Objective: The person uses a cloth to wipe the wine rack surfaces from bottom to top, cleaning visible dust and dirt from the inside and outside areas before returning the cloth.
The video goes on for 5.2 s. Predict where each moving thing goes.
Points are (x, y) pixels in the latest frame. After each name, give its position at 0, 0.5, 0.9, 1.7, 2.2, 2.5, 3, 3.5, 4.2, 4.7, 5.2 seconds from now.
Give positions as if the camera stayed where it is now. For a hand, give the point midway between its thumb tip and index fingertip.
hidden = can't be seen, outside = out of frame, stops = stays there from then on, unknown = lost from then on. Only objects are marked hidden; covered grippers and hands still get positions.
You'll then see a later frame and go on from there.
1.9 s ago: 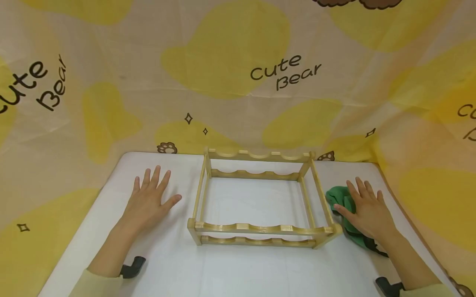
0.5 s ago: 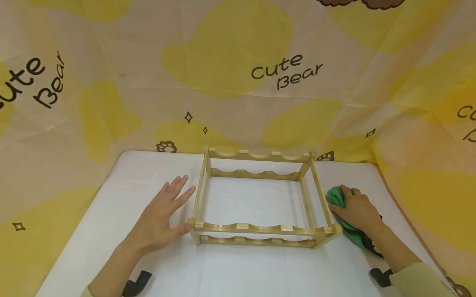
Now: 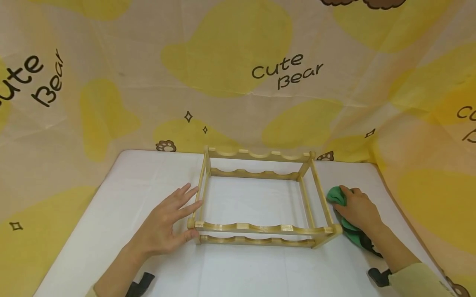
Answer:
green cloth with black trim: (350, 214) (352, 214) (357, 212) (369, 199) (363, 207) (355, 216) (339, 233) (322, 253) (310, 254) (305, 253) (290, 251)
right hand: (336, 198) (340, 196) (347, 192) (363, 180) (358, 191) (347, 204) (329, 229) (308, 256) (293, 253) (286, 251) (270, 252)

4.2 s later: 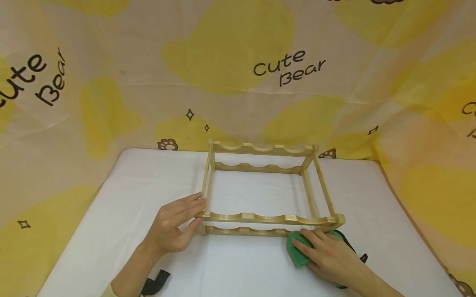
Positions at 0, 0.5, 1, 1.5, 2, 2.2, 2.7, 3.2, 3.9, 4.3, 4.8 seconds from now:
green cloth with black trim: (313, 250) (308, 249) (293, 248) (271, 245) (256, 245) (248, 245) (246, 246) (265, 248) (299, 251) (318, 256) (336, 254)
right hand: (296, 249) (288, 247) (273, 248) (250, 244) (234, 245) (227, 246) (225, 247) (244, 250) (278, 247) (296, 255) (321, 254)

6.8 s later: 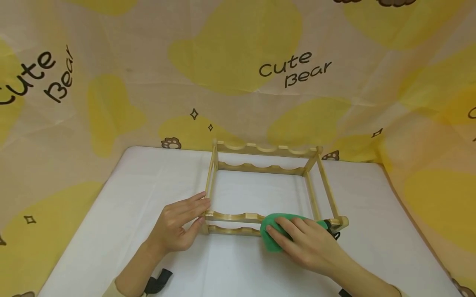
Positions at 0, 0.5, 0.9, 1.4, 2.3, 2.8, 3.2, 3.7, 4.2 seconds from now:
green cloth with black trim: (290, 234) (273, 231) (254, 230) (240, 228) (285, 234) (309, 238) (314, 239) (319, 222) (301, 176)
left hand: (202, 210) (203, 210) (202, 210) (202, 211) (204, 212) (205, 212) (204, 213) (203, 216) (201, 221)
right hand: (270, 236) (251, 232) (231, 231) (216, 228) (261, 235) (286, 237) (294, 238) (299, 219) (284, 175)

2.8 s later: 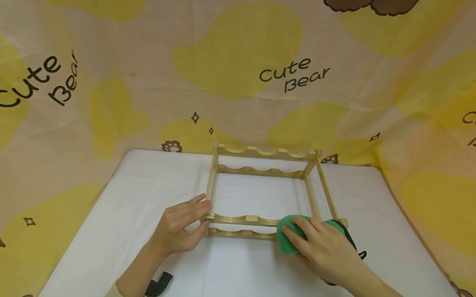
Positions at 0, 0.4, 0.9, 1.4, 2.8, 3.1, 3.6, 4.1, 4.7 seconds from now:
green cloth with black trim: (309, 239) (314, 241) (319, 224) (301, 178) (248, 181) (247, 184) (251, 182) (263, 183) (250, 180)
left hand: (206, 214) (206, 215) (204, 218) (203, 222) stops
right hand: (287, 238) (294, 239) (300, 220) (285, 177) (228, 188) (226, 192) (231, 189) (246, 188) (233, 184)

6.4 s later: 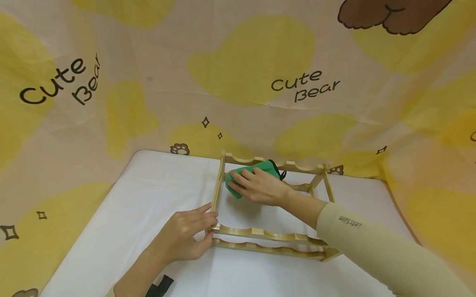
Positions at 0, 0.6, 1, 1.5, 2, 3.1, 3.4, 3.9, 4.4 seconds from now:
green cloth with black trim: (251, 179) (264, 171) (278, 173) (293, 175) (292, 174) (276, 172) (286, 173) (303, 174) (321, 174)
right hand: (233, 185) (244, 175) (258, 176) (274, 177) (272, 176) (256, 170) (266, 172) (285, 173) (303, 174)

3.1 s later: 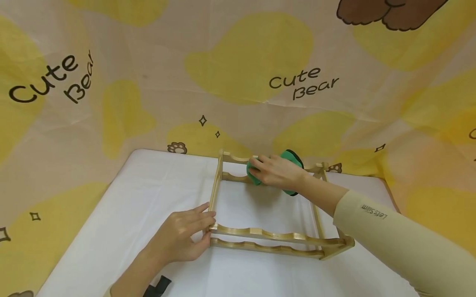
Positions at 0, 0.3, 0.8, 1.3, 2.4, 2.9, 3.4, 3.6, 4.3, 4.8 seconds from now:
green cloth with black trim: (274, 171) (284, 172) (302, 173) (319, 173) (368, 196) (375, 210) (382, 215) (383, 216) (386, 217) (389, 218)
left hand: (207, 228) (207, 229) (207, 228) (208, 228) (212, 223) (211, 225) (211, 217) (210, 215) (209, 201) (211, 190)
right hand: (254, 169) (264, 170) (284, 172) (302, 173) (356, 192) (364, 204) (372, 208) (373, 209) (376, 209) (379, 210)

